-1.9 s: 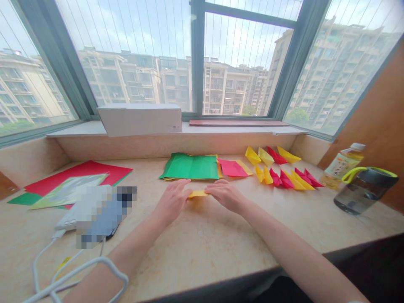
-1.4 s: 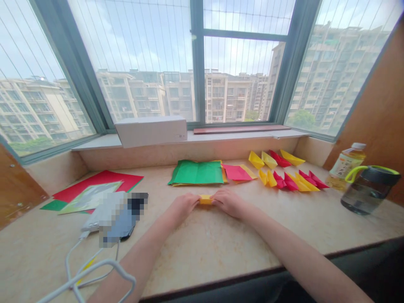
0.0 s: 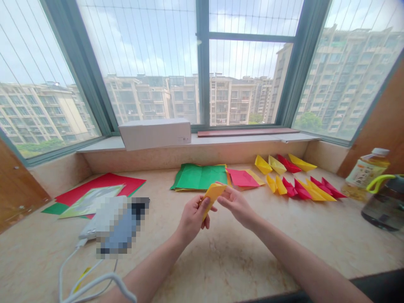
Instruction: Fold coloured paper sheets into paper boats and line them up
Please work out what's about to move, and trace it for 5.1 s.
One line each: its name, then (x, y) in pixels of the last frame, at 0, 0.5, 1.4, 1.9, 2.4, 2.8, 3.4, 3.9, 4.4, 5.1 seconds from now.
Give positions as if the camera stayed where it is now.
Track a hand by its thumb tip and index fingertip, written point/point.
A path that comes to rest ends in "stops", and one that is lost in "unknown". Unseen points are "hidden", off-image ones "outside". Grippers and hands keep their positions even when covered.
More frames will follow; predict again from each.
yellow folded paper boat: (213, 195) (219, 199) (225, 198) (227, 197) (218, 214) (217, 206) (209, 206) (208, 210) (209, 214) (211, 214)
left hand: (211, 198)/(212, 205) (222, 210)/(220, 215) (224, 211)/(225, 218) (223, 214)/(224, 222) (221, 215)/(222, 217) (218, 209)/(218, 217) (206, 198)/(214, 209) (207, 200)/(216, 212) (208, 200)/(211, 215) (209, 204)/(208, 218)
right hand: (217, 199)/(213, 185) (221, 192)/(219, 184) (232, 184)/(227, 186) (238, 181)/(231, 186) (225, 194)/(218, 202) (228, 189)/(227, 205) (218, 204)/(219, 185) (219, 207)/(217, 195) (219, 212)/(213, 208) (217, 216)/(214, 214)

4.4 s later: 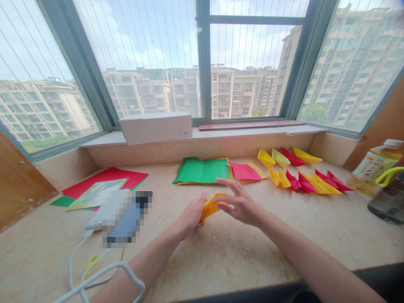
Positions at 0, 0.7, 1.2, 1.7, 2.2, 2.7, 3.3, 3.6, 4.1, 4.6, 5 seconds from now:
left hand: (210, 193)/(212, 208) (211, 197)/(210, 211) (213, 197)/(213, 207) (213, 202)/(215, 195) (211, 205)/(214, 204) (211, 205)/(214, 207) (212, 204)/(214, 207) (212, 205)/(214, 207) (214, 203)/(216, 204) stops

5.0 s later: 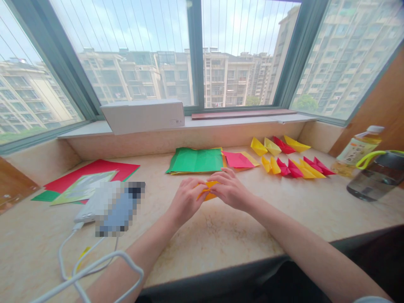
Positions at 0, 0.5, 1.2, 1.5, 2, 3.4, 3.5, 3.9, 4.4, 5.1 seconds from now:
yellow folded paper boat: (210, 191) (209, 191) (209, 190) (209, 190) (209, 194) (208, 191) (208, 192) (234, 180) (334, 192) (340, 199)
left hand: (207, 192)/(209, 191) (206, 191)/(207, 193) (205, 192)/(206, 189) (203, 191)/(204, 192) (207, 193)/(207, 197) (202, 192)/(201, 198) (202, 192)/(201, 197) (199, 184)/(200, 183) (198, 184)/(199, 187) (195, 185)/(196, 188)
right hand: (211, 190)/(209, 191) (213, 190)/(210, 191) (215, 188)/(214, 192) (215, 189)/(214, 192) (212, 192)/(212, 194) (210, 191)/(213, 195) (210, 191)/(213, 194) (239, 180)/(241, 184) (334, 187)/(333, 188) (238, 173)/(237, 173)

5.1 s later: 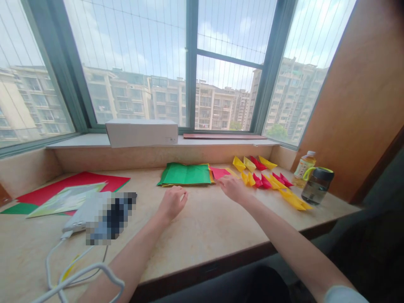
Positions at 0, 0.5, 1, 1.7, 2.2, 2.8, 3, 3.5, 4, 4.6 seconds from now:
creased green paper sheet: (186, 174) (186, 174) (182, 173) (196, 192) (200, 189) (201, 192) (201, 193) (196, 187) stops
right hand: (223, 184)/(222, 185) (203, 183)/(201, 180) (203, 181)/(197, 179) (216, 174)/(211, 174) (216, 178)/(211, 173) (218, 181)/(215, 182) (216, 180)/(213, 175) (216, 176)/(211, 170) (216, 176)/(212, 171) (218, 174)/(214, 169)

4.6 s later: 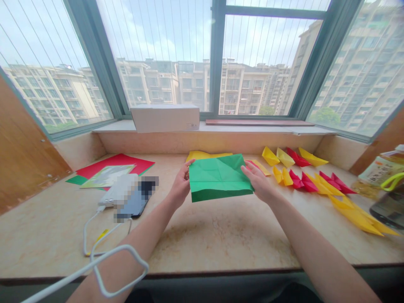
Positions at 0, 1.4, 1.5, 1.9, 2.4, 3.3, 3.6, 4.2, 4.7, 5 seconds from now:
creased green paper sheet: (219, 178) (222, 182) (221, 178) (215, 187) (222, 185) (220, 173) (220, 172) (218, 173) (223, 173) (222, 170)
left hand: (203, 178)/(196, 160) (201, 175)/(197, 169) (201, 174)/(196, 169) (196, 172)/(193, 172) (190, 165)/(197, 165) (203, 174)/(201, 165) (202, 174)/(200, 166) (204, 176)/(204, 166) (203, 175)/(207, 168) (199, 171)/(199, 176)
right hand: (243, 167)/(238, 160) (243, 167)/(242, 162) (245, 165)/(242, 162) (247, 161)/(238, 166) (243, 168)/(244, 158) (241, 168)/(239, 160) (238, 171)/(234, 167) (236, 175)/(231, 166) (243, 166)/(236, 165) (244, 173)/(236, 167)

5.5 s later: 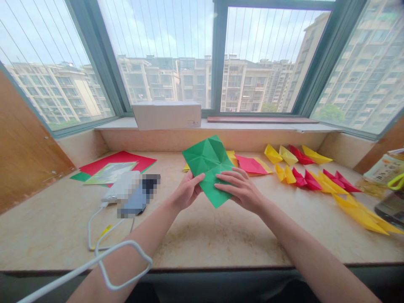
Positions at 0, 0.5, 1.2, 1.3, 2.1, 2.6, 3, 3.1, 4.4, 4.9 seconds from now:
creased green paper sheet: (211, 168) (209, 159) (214, 161) (216, 162) (216, 196) (214, 198) (212, 199) (214, 200) (206, 203) (211, 203)
left hand: (206, 174)/(208, 165) (206, 175)/(210, 167) (212, 177)/(217, 173) (210, 176)/(215, 173) (212, 181)/(215, 174) (212, 180)/(215, 180) (210, 177)/(213, 184) (212, 178)/(214, 185) (210, 175)/(206, 185) (214, 180)/(213, 188)
right hand: (226, 192)/(215, 187) (227, 186)/(219, 183) (227, 179)/(229, 177) (226, 178)/(232, 164) (242, 165)/(233, 169) (226, 186)/(220, 177) (225, 185)/(219, 178) (225, 184)/(221, 178) (219, 201)/(210, 182) (224, 184)/(222, 188)

